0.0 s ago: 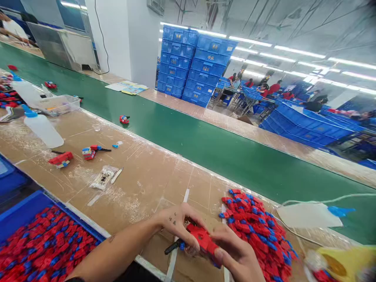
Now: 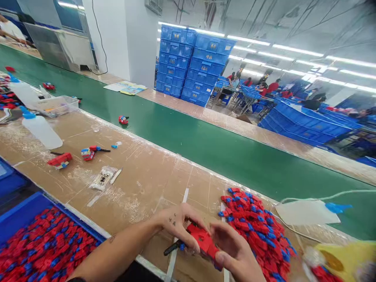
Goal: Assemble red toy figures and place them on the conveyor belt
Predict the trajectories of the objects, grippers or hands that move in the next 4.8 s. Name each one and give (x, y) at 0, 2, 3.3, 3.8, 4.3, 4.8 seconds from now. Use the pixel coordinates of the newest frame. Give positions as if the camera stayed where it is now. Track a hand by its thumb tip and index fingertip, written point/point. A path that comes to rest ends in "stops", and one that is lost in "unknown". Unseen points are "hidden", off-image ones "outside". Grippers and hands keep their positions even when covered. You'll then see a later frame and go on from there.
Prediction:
red toy body with black barrel: (199, 239) (230, 275) (73, 166) (78, 161) stops
red toy body with black barrel: (123, 120) (123, 120) (123, 120) (123, 120) (174, 139) (189, 178)
small red and blue toy part: (214, 254) hidden hidden hidden (232, 266) (220, 258)
left hand: (201, 262)/(209, 239) outside/(229, 264) (80, 170)/(65, 165) (147, 141)/(149, 134) (166, 137)/(166, 136) (172, 165)/(170, 163)

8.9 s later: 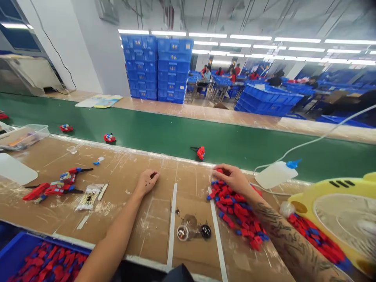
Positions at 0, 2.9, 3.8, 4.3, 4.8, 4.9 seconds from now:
red toy body with black barrel: (110, 139) (147, 154) (167, 200) (156, 205) (158, 221) (156, 222)
small red and blue toy part: (219, 172) (210, 236) (202, 205) (190, 204) (186, 231) (185, 231)
left hand: (157, 175)/(158, 177) (144, 150)/(149, 149) (177, 198)/(183, 205) (179, 202)/(186, 210) (177, 226)/(188, 184) (177, 227)/(187, 183)
right hand: (212, 174)/(213, 173) (212, 241)/(208, 232) (202, 210)/(201, 203) (191, 208)/(187, 201) (185, 237)/(171, 200) (185, 238)/(165, 202)

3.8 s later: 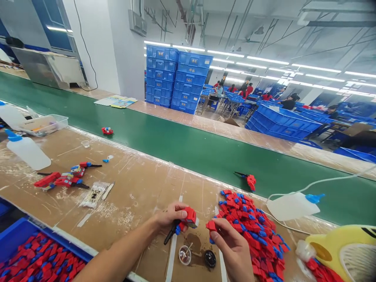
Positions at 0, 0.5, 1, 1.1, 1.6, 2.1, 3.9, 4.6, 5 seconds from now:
red toy body with black barrel: (187, 218) (180, 223) (179, 240) (178, 240) (194, 189) (209, 165) (244, 174) stops
red toy body with black barrel: (107, 131) (107, 131) (107, 131) (107, 131) (107, 131) (107, 131) (146, 139) (199, 200) (189, 201)
small red and blue toy part: (211, 226) (199, 223) (192, 252) (190, 252) hidden hidden hidden hidden hidden
small red and blue toy part: hidden hidden hidden hidden hidden hidden (225, 260) (218, 258) (216, 264)
left hand: (186, 214)/(190, 221) (188, 219)/(192, 228) (182, 244)/(195, 199) (182, 246)/(194, 198) (166, 176)/(167, 177) (169, 179)/(168, 177) (138, 139)/(138, 136) (179, 186)/(185, 188) (182, 192)/(188, 195)
right hand: (211, 232)/(210, 223) (200, 227)/(196, 218) (190, 260)/(178, 213) (190, 262)/(173, 215) (197, 196)/(191, 179) (205, 163)/(208, 158) (227, 259)/(221, 250) (216, 258)/(211, 251) (214, 263)/(210, 256)

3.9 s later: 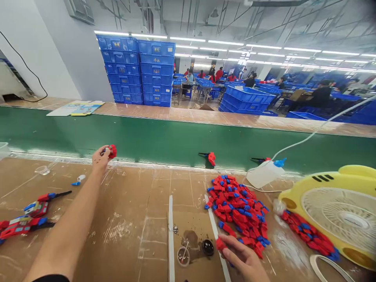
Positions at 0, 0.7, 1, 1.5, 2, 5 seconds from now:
red toy body with black barrel: (110, 152) (173, 224) (167, 221) (171, 227) (176, 239) hidden
small red and blue toy part: (221, 245) (215, 246) (214, 252) (216, 239) (200, 225) hidden
left hand: (110, 149)/(110, 147) (162, 191)/(171, 190) (168, 196)/(176, 195) (183, 222)/(186, 209) (188, 242)/(193, 224) (163, 191)/(164, 191)
right hand: (223, 245)/(217, 236) (213, 246)/(208, 241) (213, 252)/(208, 246) (217, 244)/(214, 237) (203, 230)/(199, 223) unknown

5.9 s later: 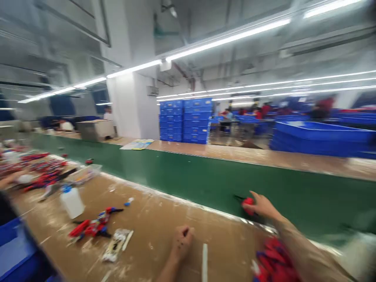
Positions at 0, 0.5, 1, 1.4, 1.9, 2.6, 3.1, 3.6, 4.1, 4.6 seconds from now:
red toy body with black barrel: (248, 206) (286, 226) stops
white squeeze bottle with blue nozzle: (360, 255) (360, 255) (372, 260) (341, 237) outside outside outside outside outside outside
right hand: (243, 189)/(249, 190) (326, 202)/(345, 194) (375, 247)/outside (338, 233)/(342, 223) unknown

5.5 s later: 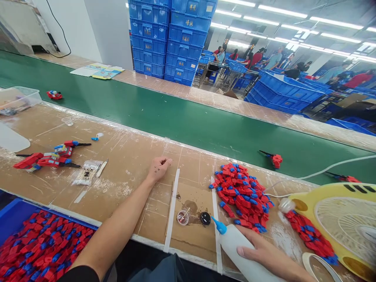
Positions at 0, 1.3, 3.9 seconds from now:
white squeeze bottle with blue nozzle: (247, 255) (276, 167) (289, 172)
right hand: (235, 245)/(227, 231) (284, 156)/(290, 160) unknown

